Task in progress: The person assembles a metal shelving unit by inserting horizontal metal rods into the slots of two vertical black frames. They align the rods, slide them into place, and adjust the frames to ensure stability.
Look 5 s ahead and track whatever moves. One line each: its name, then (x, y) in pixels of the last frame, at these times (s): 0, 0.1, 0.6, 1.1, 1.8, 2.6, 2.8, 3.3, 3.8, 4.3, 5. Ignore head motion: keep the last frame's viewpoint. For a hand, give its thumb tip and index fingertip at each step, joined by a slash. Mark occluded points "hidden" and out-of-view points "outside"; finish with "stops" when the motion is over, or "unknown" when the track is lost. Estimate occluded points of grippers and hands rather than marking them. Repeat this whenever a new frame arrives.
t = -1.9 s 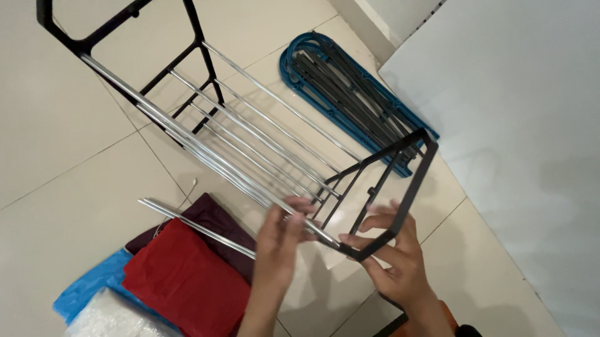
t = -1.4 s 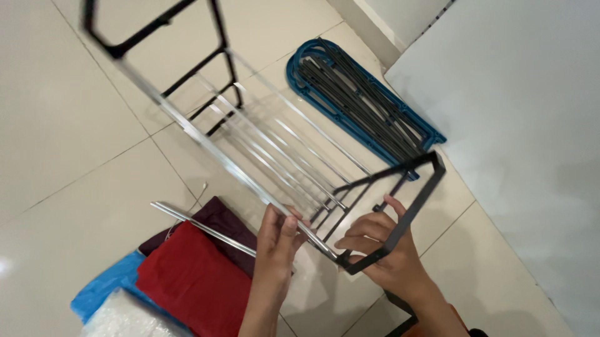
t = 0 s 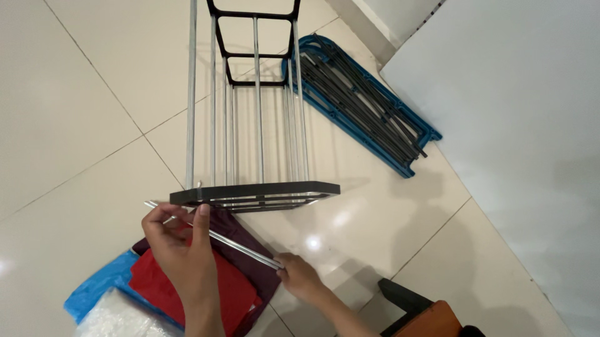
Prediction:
black-framed metal rack: (255, 117) (255, 117) (255, 117) (255, 117) (255, 117) (304, 141) (298, 145) (292, 141) (307, 139) (306, 145) (303, 147)
silver metal rod: (216, 234) (217, 234) (224, 234) (293, 236) (523, 237) (444, 138) (397, 164) (369, 205) (283, 172) (356, 180) (369, 192)
left hand: (204, 206)/(176, 203) (201, 209)/(174, 209) (183, 217)/(163, 216) (192, 219)/(164, 216) (327, 240)/(292, 185) (262, 260)/(258, 251) (231, 239)/(218, 217) (221, 229)/(172, 176) (255, 225)/(227, 180) (207, 201)/(195, 190) (206, 203)/(197, 188)
right hand: (280, 271)/(277, 260) (278, 273)/(276, 257) (290, 259)/(291, 257) (397, 232)/(393, 226) (561, 280)/(552, 276) (432, 267)/(431, 249) (409, 268)/(408, 235) (482, 266)/(460, 253) (373, 269)/(362, 269) (324, 287)/(324, 279) (326, 273)/(324, 270)

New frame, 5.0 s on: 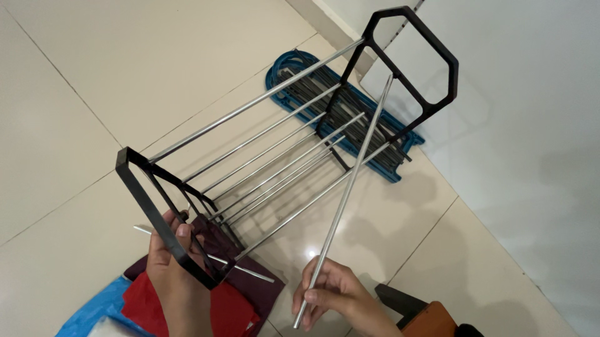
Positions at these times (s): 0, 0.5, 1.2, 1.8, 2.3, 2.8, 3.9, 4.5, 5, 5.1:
black-framed metal rack: (279, 161) (280, 160) (295, 156) (298, 160) (300, 160) (295, 162) (297, 163) (311, 169) (298, 162) (297, 162)
silver metal rod: (344, 201) (346, 201) (311, 146) (314, 152) (314, 150) (313, 154) (315, 154) (325, 169) (310, 159) (308, 157)
left hand: (182, 227)/(173, 213) (183, 229)/(172, 213) (218, 244)/(215, 213) (230, 246)/(228, 219) (232, 244)/(229, 220) (244, 233)/(235, 222) (234, 234)/(171, 235) (226, 270)/(230, 257) (247, 285)/(214, 253) (241, 281)/(209, 247)
right hand: (305, 287)/(304, 284) (308, 287)/(307, 282) (256, 210)/(258, 207) (249, 207)/(253, 205) (250, 206)/(254, 204) (247, 218)/(246, 221) (383, 76)/(399, 65) (404, 75)/(416, 71) (394, 71)/(404, 70) (395, 74)/(404, 74)

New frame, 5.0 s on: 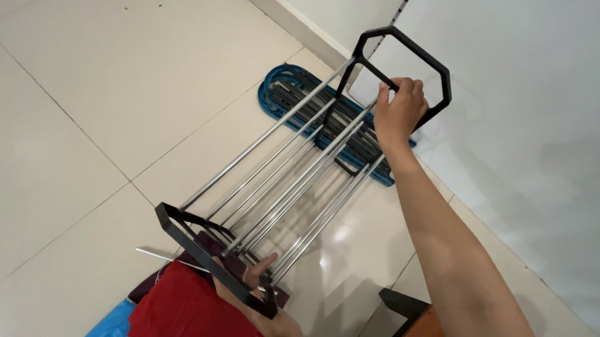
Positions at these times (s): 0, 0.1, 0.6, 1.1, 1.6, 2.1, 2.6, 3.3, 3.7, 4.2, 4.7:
black-framed metal rack: (295, 173) (295, 173) (274, 165) (264, 162) (268, 156) (269, 159) (272, 161) (271, 162) (271, 159) (271, 156) (258, 160)
silver metal rod: (307, 170) (305, 169) (284, 148) (273, 138) (270, 124) (272, 135) (275, 136) (273, 139) (272, 137) (272, 136) (256, 141)
silver metal rod: (201, 269) (201, 269) (201, 269) (206, 268) (223, 258) (311, 238) (303, 234) (308, 231) (313, 203) (300, 198) (280, 208)
left hand: (250, 297)/(216, 266) (244, 293)/(211, 261) (194, 263)/(173, 205) (163, 248)/(149, 238) (172, 250)/(155, 238) (178, 248)/(158, 236) (181, 249)/(161, 236) (181, 250)/(163, 235) (211, 245)/(161, 255) (211, 250)/(164, 253) (213, 244)/(146, 237)
right hand: (383, 84)/(393, 83) (384, 86)/(393, 85) (354, 138)/(364, 116) (268, 300)/(263, 286) (293, 267)/(285, 262) (444, 228)/(426, 230) (434, 226)/(418, 227) (449, 211)/(430, 213) (460, 159)/(467, 155) (426, 151)/(436, 155) (411, 175)/(419, 179)

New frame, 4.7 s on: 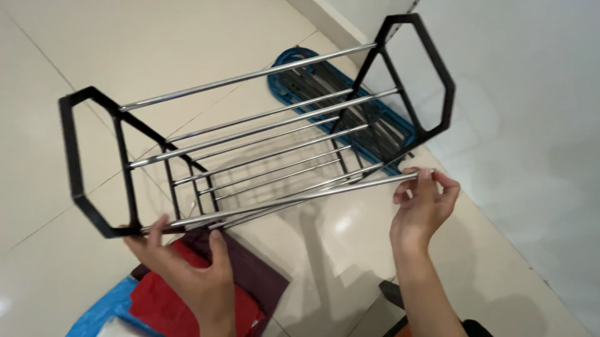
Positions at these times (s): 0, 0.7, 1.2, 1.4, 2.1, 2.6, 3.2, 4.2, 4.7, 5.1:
black-framed metal rack: (267, 148) (264, 153) (269, 157) (270, 157) (272, 162) (272, 162) (277, 161) (283, 159) stops
silver metal rod: (265, 127) (246, 138) (250, 143) (253, 144) (259, 150) (257, 149) (265, 148) (286, 143) (282, 149) (280, 148)
silver metal rod: (289, 199) (271, 210) (268, 210) (271, 210) (269, 212) (269, 213) (273, 210) (295, 201) (289, 208) (288, 206)
left hand: (219, 233)/(150, 223) (229, 224)/(236, 215) (226, 223)/(232, 214) (227, 222)/(236, 212) (232, 224)/(240, 213) (231, 225)/(238, 214) (235, 225)/(239, 210) (192, 222)/(148, 224) (191, 228)/(151, 237) (194, 226)/(152, 231)
right hand: (428, 170)/(436, 174) (425, 179)/(437, 175) (422, 178)/(426, 148) (426, 179)/(428, 153) (414, 182)/(433, 171) (414, 184)/(428, 173) (414, 185)/(413, 159) (420, 176)/(435, 164) (423, 182)/(428, 171) (418, 181)/(431, 165)

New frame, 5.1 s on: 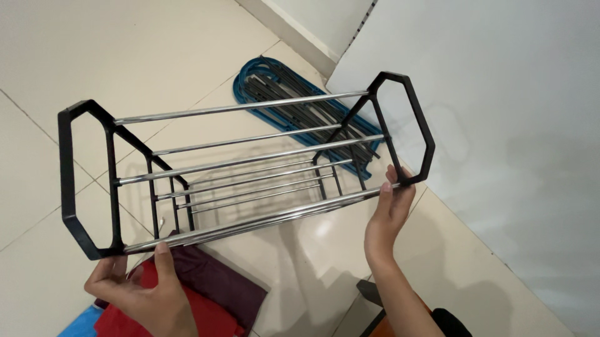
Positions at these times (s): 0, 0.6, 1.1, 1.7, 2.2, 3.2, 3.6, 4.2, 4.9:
black-framed metal rack: (255, 170) (279, 179) (291, 189) (298, 197) (300, 193) (332, 238) (331, 238) (335, 255) (335, 261)
silver metal rod: (251, 159) (281, 167) (298, 180) (307, 188) (313, 182) (339, 237) (337, 238) (344, 261) (350, 286)
silver metal rod: (262, 217) (295, 226) (312, 238) (315, 250) (330, 237) (359, 299) (357, 300) (376, 320) (412, 320)
left hand: (164, 246)/(117, 256) (203, 248)/(185, 239) (231, 274)/(218, 263) (226, 273)/(214, 274) (232, 279)/(205, 231) (242, 251)/(223, 252) (244, 252)/(226, 255) (217, 241)/(180, 214) (239, 256)/(231, 261)
right hand: (388, 183)/(400, 167) (298, 228)/(318, 226) (316, 245)/(335, 240) (318, 255)/(334, 251) (316, 228)/(319, 224) (313, 253)/(324, 246) (309, 252)/(322, 251) (294, 213)/(307, 211) (300, 247)/(313, 240)

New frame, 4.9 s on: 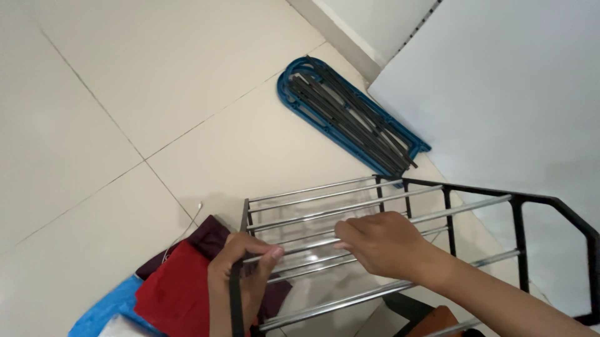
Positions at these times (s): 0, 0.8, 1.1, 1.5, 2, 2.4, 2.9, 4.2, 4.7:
black-framed metal rack: (375, 262) (336, 195) (336, 186) (284, 207) (345, 162) (357, 204) (359, 212) (377, 235) (374, 253)
silver metal rod: (390, 288) (359, 220) (385, 183) (290, 138) (355, 157) (364, 199) (368, 206) (385, 235) (376, 256)
silver metal rod: (455, 329) (405, 228) (423, 185) (298, 119) (350, 99) (364, 146) (367, 152) (377, 177) (372, 193)
left hand: (281, 249)/(273, 253) (276, 268)/(266, 235) (266, 268)/(272, 244) (167, 237)/(127, 219) (250, 241)/(221, 199) (269, 259)/(257, 233) (278, 272)/(265, 261) (256, 236)/(258, 222) (292, 257)/(264, 241)
right hand: (338, 245)/(352, 239) (371, 120)/(360, 114) (331, 136)/(319, 133) (312, 180)/(295, 168) (366, 227)/(335, 213) (342, 270)/(330, 257) (345, 276)/(336, 265) (344, 242)/(351, 239) (338, 267)/(352, 258)

